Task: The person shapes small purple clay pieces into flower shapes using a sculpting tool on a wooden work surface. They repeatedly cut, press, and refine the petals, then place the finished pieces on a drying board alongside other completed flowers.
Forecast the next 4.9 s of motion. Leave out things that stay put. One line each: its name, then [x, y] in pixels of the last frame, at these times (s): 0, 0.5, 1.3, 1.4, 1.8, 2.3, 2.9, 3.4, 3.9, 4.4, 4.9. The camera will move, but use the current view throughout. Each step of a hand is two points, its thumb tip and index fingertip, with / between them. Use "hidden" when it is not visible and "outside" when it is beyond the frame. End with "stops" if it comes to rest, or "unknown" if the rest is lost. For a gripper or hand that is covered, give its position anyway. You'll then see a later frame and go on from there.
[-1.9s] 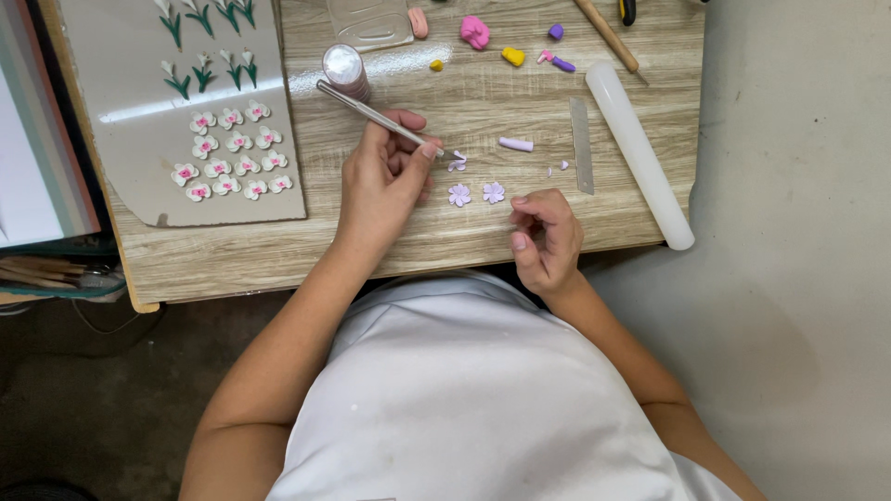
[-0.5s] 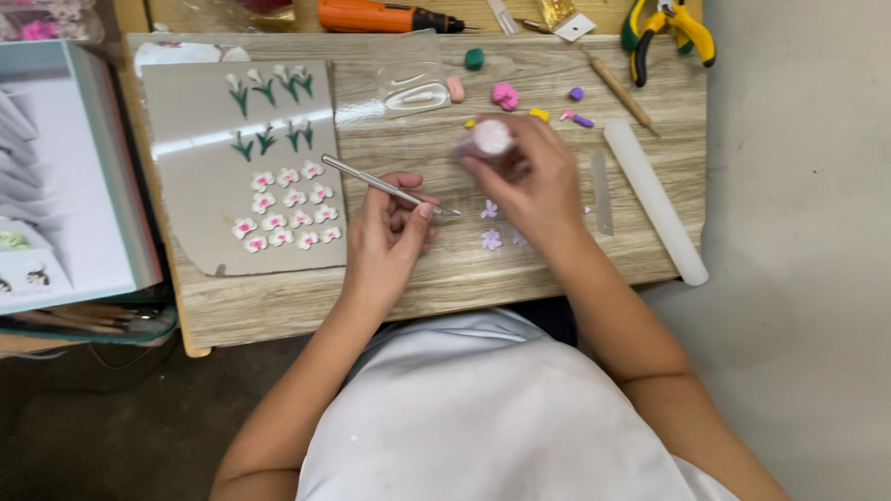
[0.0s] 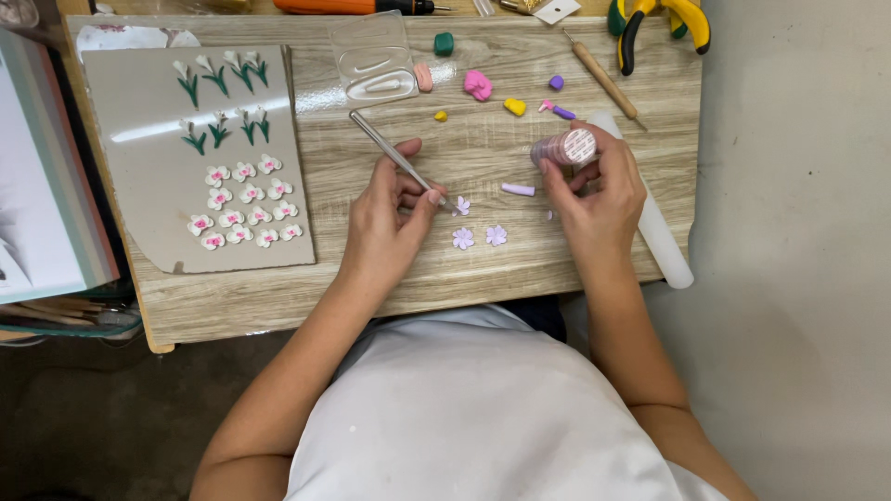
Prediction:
silver craft knife: [398, 159] [402, 160] [404, 159] [405, 159] [405, 159] [399, 161] [600, 306] [601, 288] [582, 271] [529, 230] [574, 245]
lilac clay roll: [518, 189] [518, 189] [518, 189] [518, 189] [518, 189] [518, 189] [518, 189] [518, 189] [518, 189] [526, 201] [534, 213]
left hand: [429, 194]/[410, 146] [428, 194]/[414, 150] [429, 194]/[419, 153] [429, 194]/[419, 153] [431, 195]/[421, 161] [429, 195]/[416, 161] [463, 272]/[460, 240] [424, 235]/[432, 235] stops
right hand: [546, 160]/[581, 126] [563, 265]/[608, 237] [564, 261]/[596, 230] [565, 260]/[595, 228] [562, 258]/[588, 226] [563, 263]/[584, 231] [578, 294]/[570, 272] [590, 257]/[602, 283] [572, 243]/[586, 262] [517, 207]/[506, 204] [538, 219]/[546, 219]

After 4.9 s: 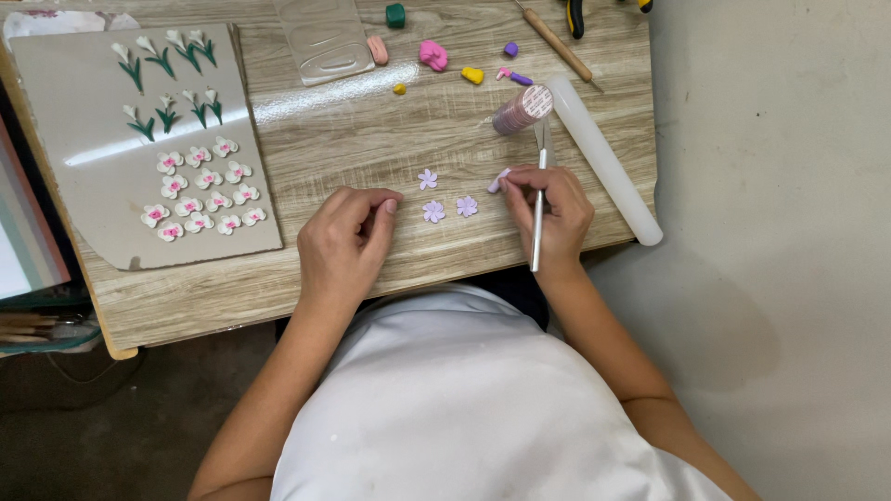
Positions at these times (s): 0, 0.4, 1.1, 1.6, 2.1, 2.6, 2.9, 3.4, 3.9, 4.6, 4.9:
silver craft knife: [539, 202] [545, 220] [539, 212] [538, 204] [548, 220] [520, 203] [518, 203] [521, 206] [518, 208] [544, 236] [534, 237]
right hand: [501, 179]/[508, 178] [521, 198]/[513, 177] [512, 196]/[502, 178] [512, 188]/[509, 175] [518, 212]/[506, 173] [494, 182]/[492, 179] [496, 180]/[493, 178] [506, 184]/[497, 177] [506, 186]/[499, 183] [512, 210]/[529, 209] [503, 213]/[514, 219]

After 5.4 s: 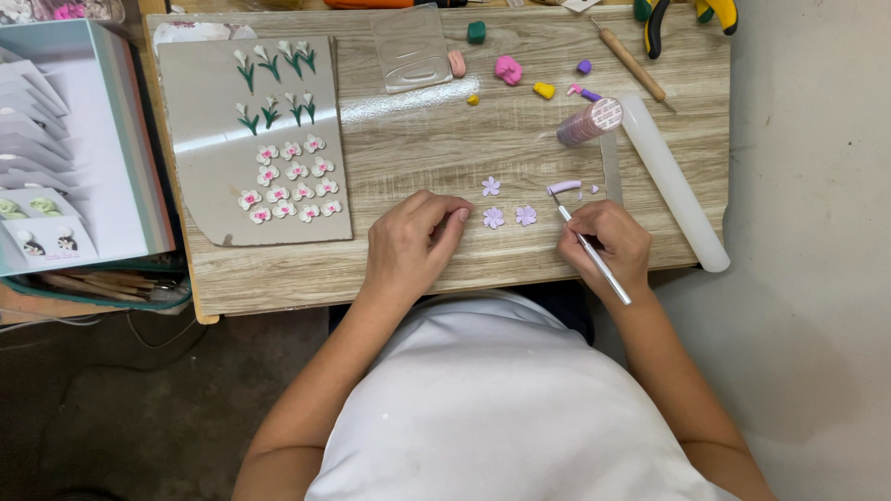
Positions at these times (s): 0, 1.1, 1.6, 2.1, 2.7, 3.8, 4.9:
silver craft knife: [590, 249] [576, 252] [587, 239] [525, 249] [507, 262] [496, 259] [586, 254]
left hand: [463, 211]/[464, 210] [464, 212]/[465, 209] [462, 213]/[463, 212] [473, 227]/[474, 223] [458, 206]/[459, 215] stops
right hand: [561, 223]/[570, 231] [558, 224]/[564, 232] [559, 220]/[563, 216] [508, 231]/[511, 227] [499, 235]/[509, 253] [495, 233]/[501, 256] [563, 226]/[575, 239]

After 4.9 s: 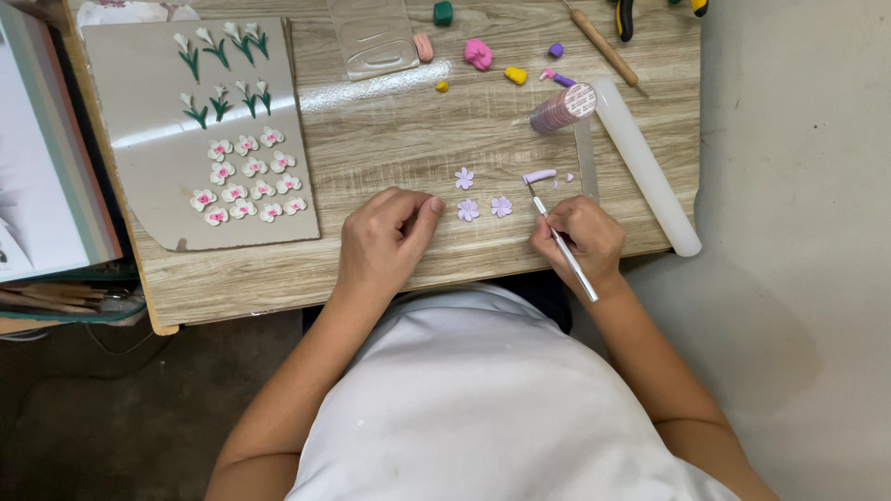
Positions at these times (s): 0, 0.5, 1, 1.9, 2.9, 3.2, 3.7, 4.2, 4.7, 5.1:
silver craft knife: [562, 244] [554, 245] [549, 245] [555, 167] [543, 181] [542, 185] [544, 194] [572, 238] [560, 243] [558, 245]
right hand: [539, 215]/[552, 229] [539, 217]/[548, 232] [535, 215]/[545, 232] [525, 167]/[516, 153] [508, 179]/[524, 179] [509, 183]/[525, 182] [513, 187]/[523, 187] [543, 208]/[559, 213] [540, 211]/[549, 226] [540, 212]/[549, 227]

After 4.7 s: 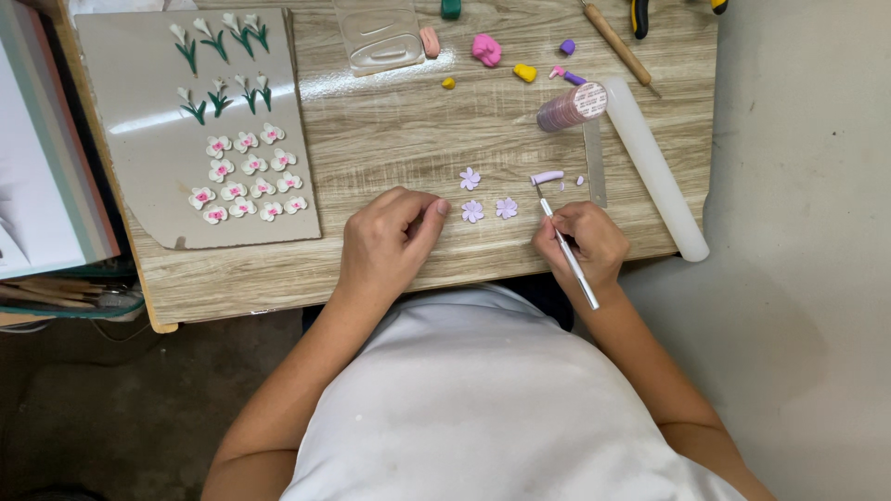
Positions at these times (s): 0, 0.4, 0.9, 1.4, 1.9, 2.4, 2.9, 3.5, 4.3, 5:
silver craft knife: [565, 248] [563, 249] [552, 251] [592, 239] [553, 157] [540, 128] [538, 126] [541, 128] [575, 245] [564, 248]
stack of small pigment jars: [571, 107] [571, 107] [571, 107] [571, 107] [571, 107] [613, 125] [593, 162] stops
right hand: [545, 215]/[554, 230] [545, 215]/[554, 231] [540, 218]/[547, 233] [559, 211]/[575, 218] [510, 165]/[508, 147] [506, 151]/[535, 117] [504, 153]/[531, 118] [504, 152]/[532, 121] [543, 213]/[561, 215] [545, 214]/[553, 229]

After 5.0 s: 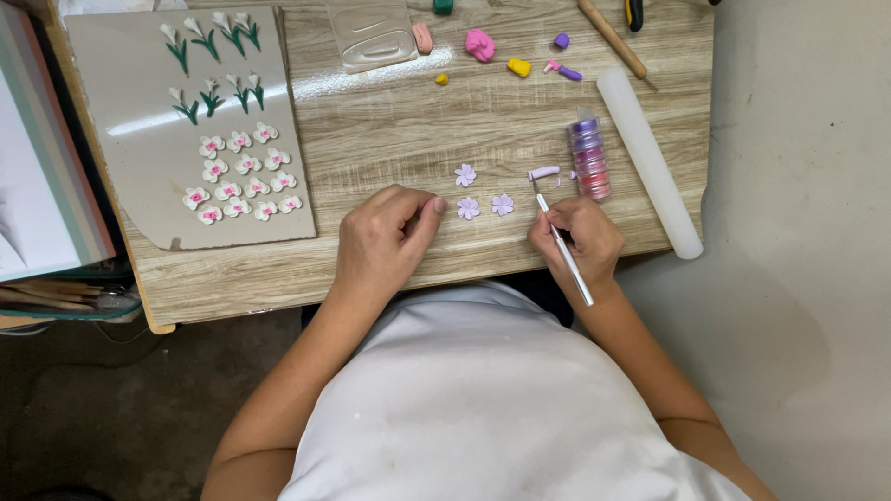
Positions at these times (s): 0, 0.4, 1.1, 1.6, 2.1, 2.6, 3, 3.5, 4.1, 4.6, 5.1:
silver craft knife: [561, 244] [549, 245] [547, 243] [492, 262] [425, 190] [437, 193] [439, 191] [444, 188] [445, 188] [446, 188] [466, 241]
left hand: [437, 200]/[436, 210] [437, 200]/[436, 210] [438, 202]/[438, 210] [471, 229]/[474, 231] [429, 194]/[434, 179] [435, 199]/[438, 193] [436, 197]/[439, 191] [434, 194]/[437, 190] [436, 190]/[435, 191] [440, 187]/[436, 192] [467, 245]/[473, 229]
right hand: [542, 211]/[550, 225] [537, 213]/[543, 231] [534, 211]/[540, 226] [470, 241]/[479, 246] [495, 254]/[503, 235] [487, 262]/[485, 243] [485, 261]/[484, 243] [484, 263]/[483, 245] [483, 262]/[483, 244] [483, 262]/[483, 245] [481, 265]/[474, 264]

